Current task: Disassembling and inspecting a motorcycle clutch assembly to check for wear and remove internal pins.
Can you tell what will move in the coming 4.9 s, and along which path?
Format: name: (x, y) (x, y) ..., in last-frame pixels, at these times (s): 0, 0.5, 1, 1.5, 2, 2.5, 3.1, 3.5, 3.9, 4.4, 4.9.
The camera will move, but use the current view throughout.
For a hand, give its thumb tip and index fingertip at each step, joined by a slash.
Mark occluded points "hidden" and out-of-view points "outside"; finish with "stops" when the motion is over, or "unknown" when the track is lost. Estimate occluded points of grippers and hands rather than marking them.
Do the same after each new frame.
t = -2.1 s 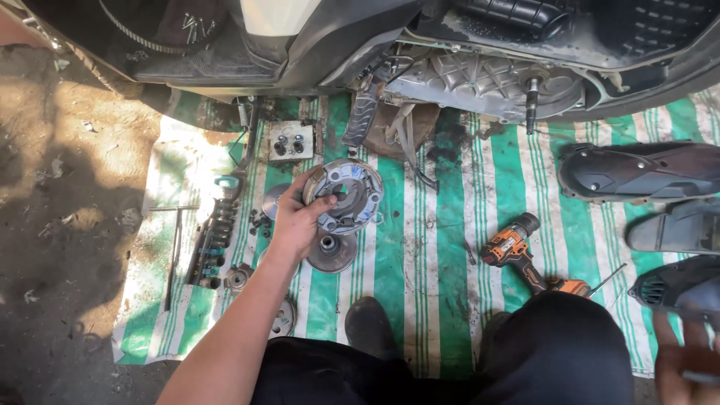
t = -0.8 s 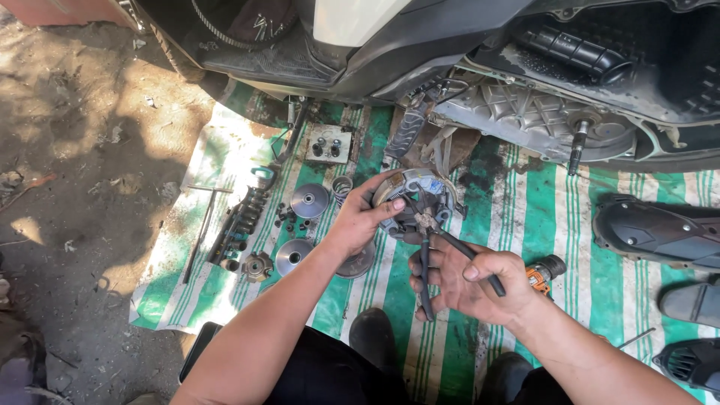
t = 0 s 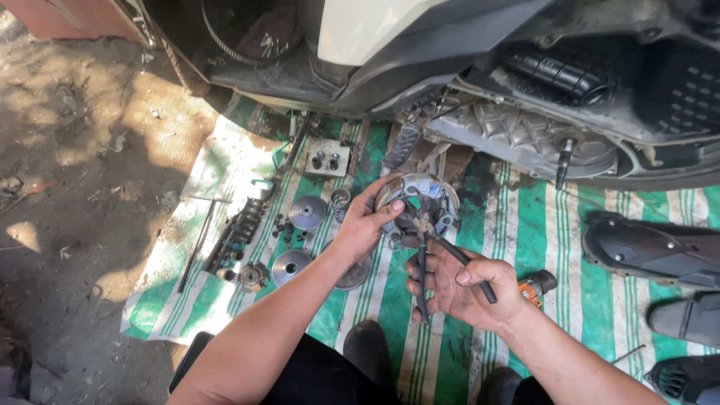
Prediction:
round metal clutch assembly: (417, 207) (426, 202) (432, 210) (438, 212) (455, 214) (441, 238) (428, 221) stops
black-handled pliers: (435, 251) (454, 248) (476, 256) (483, 261) (504, 228) (521, 241) (452, 257) (447, 257) (448, 259) (451, 259) (459, 265)
left hand: (404, 205)/(403, 174) (411, 201)/(410, 170) (422, 202)/(418, 172) (424, 200)/(420, 175) (440, 199)/(430, 187) (437, 226)/(430, 207) (413, 211)/(408, 189) (413, 213)/(405, 191) (410, 210)/(402, 189) (412, 210)/(406, 190) (402, 208)/(404, 191)
right hand: (466, 278)/(418, 249) (479, 266)/(432, 243) (505, 272)/(441, 248) (511, 288)/(451, 250) (464, 230)/(481, 215) (499, 244)/(499, 219) (475, 281)/(428, 255) (471, 281)/(420, 253) (472, 285)/(423, 254) (476, 276)/(436, 256) (494, 285)/(452, 267)

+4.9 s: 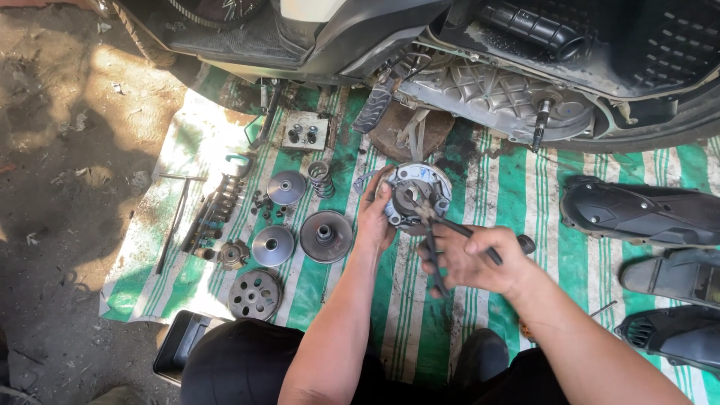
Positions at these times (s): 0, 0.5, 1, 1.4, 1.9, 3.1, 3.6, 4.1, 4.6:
round metal clutch assembly: (415, 198) (431, 193) (417, 197) (417, 187) (418, 185) (399, 194) (413, 196) (432, 208) (426, 203)
black-handled pliers: (441, 234) (475, 193) (487, 210) (441, 225) (438, 224) (470, 252) (418, 269) stops
left hand: (386, 183)/(388, 166) (397, 183)/(393, 167) (402, 182)/(394, 165) (402, 177)/(391, 158) (400, 177)/(388, 156) (366, 180)/(368, 171) (378, 174)/(383, 163) (411, 161)/(408, 168) (401, 156)/(404, 167)
right hand: (478, 255)/(436, 239) (442, 201)/(460, 182) (479, 219)/(469, 190) (469, 251)/(416, 223) (468, 248)/(409, 218) (460, 266)/(479, 265) (471, 190)/(474, 179) (431, 190)/(436, 182) (446, 183)/(451, 175)

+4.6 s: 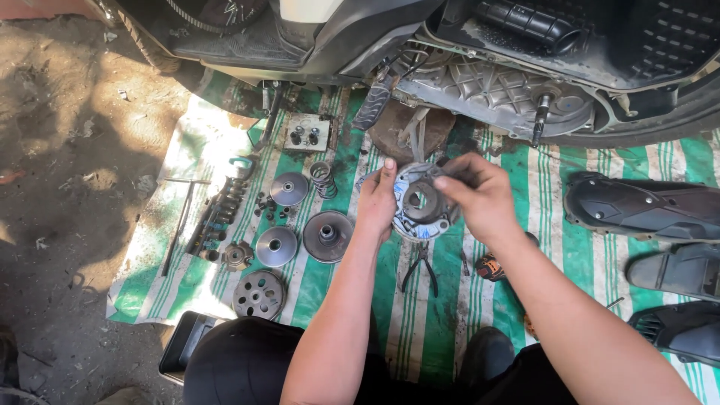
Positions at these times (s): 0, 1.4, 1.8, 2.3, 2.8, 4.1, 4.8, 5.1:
round metal clutch assembly: (422, 202) (405, 190) (413, 190) (419, 197) (421, 197) (398, 171) (413, 179) (418, 181)
left hand: (396, 155)/(400, 166) (384, 167)/(380, 165) (380, 176)/(380, 171) (412, 186)/(401, 172) (416, 186)/(404, 172) (387, 155)/(372, 128) (400, 169)/(391, 139) (405, 170)/(397, 142)
right hand: (441, 181)/(446, 173) (467, 170)/(456, 171) (436, 173)/(436, 185) (433, 182)/(438, 170) (435, 180)/(435, 174) (445, 202)/(430, 160) (383, 239)/(385, 236) (384, 237)/(395, 235)

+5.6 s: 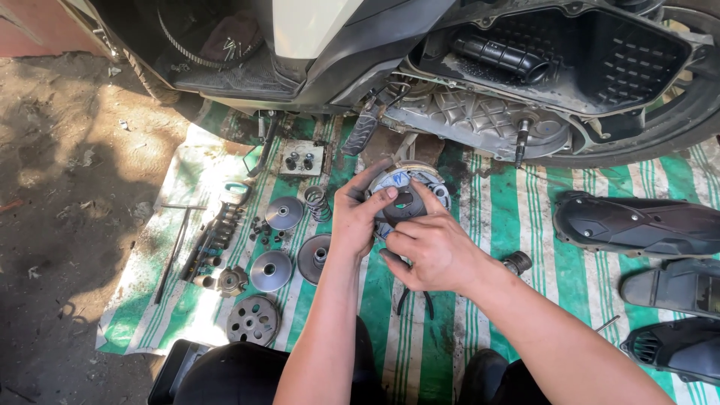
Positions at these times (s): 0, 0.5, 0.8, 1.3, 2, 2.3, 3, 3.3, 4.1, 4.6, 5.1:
left hand: (396, 188)/(389, 161) (396, 188)/(388, 161) (398, 190)/(389, 162) (398, 190)/(390, 162) (379, 184)/(370, 160) (377, 183)/(368, 158) (394, 183)/(386, 157) (388, 178)/(382, 159) (402, 183)/(397, 163) (408, 184)/(400, 161) (407, 186)/(399, 161)
right hand: (386, 250)/(401, 250) (392, 252)/(405, 251) (394, 253)/(409, 252) (397, 251)/(410, 251) (451, 200)/(457, 216) (454, 200)/(450, 216) (429, 206)/(429, 209) (414, 229)/(444, 232) (376, 250)/(403, 239) stops

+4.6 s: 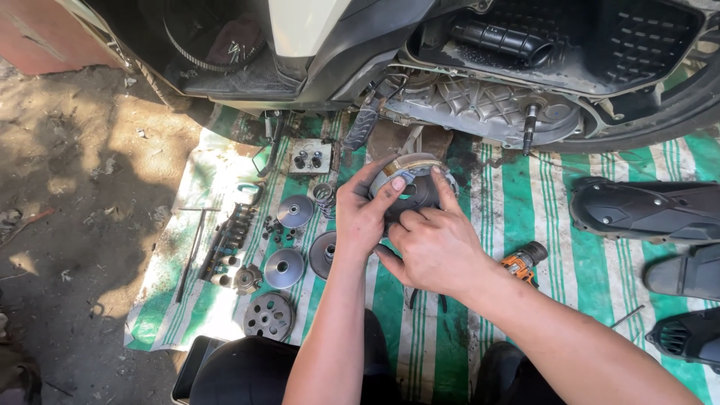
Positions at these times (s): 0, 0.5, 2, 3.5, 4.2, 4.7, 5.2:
round metal clutch assembly: (414, 189) (415, 189) (416, 188) (416, 187) (394, 214) (358, 266) (369, 281)
left hand: (406, 179)/(398, 156) (405, 181)/(397, 156) (406, 181)/(398, 157) (406, 181)/(397, 157) (375, 192)/(370, 186) (340, 252)/(334, 257) (352, 265)/(349, 267)
right hand: (380, 245)/(401, 231) (381, 245)/(403, 231) (380, 246)/(406, 234) (380, 246)/(407, 234) (454, 213)/(468, 218) (430, 266)/(428, 264) (412, 247)/(415, 244)

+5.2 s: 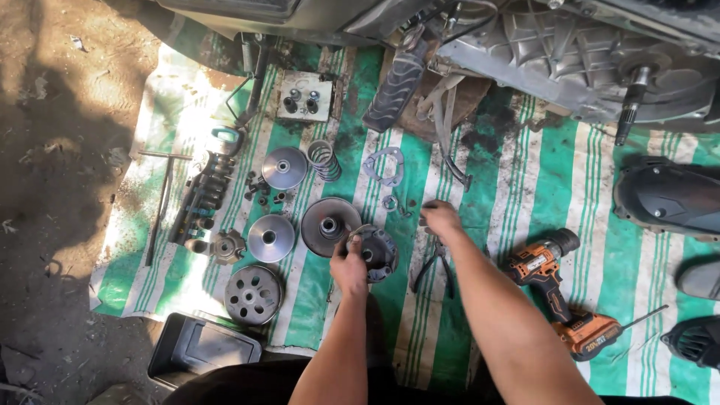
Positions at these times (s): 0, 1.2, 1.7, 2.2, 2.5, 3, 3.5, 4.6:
round metal clutch assembly: (371, 254) (446, 224) (427, 198) (421, 198) (437, 226) (445, 215) (475, 185) (482, 182)
curved clutch shoe with blue marking: hidden hidden hidden hidden (402, 236) (424, 181) (419, 177) (450, 184)
left hand: (353, 237)/(349, 236) (441, 186)/(436, 184) (393, 175)/(384, 180) (418, 177)/(398, 170) (444, 204)/(433, 184) (436, 182)/(440, 172) (390, 154)/(387, 146) (457, 199)/(452, 178)
right hand: (419, 211)/(422, 206) (464, 212)/(463, 198) (444, 213)/(452, 200) (441, 229)/(449, 198) (464, 212)/(463, 193) (459, 185)/(463, 181) (507, 175)/(506, 168) (508, 171)/(513, 170)

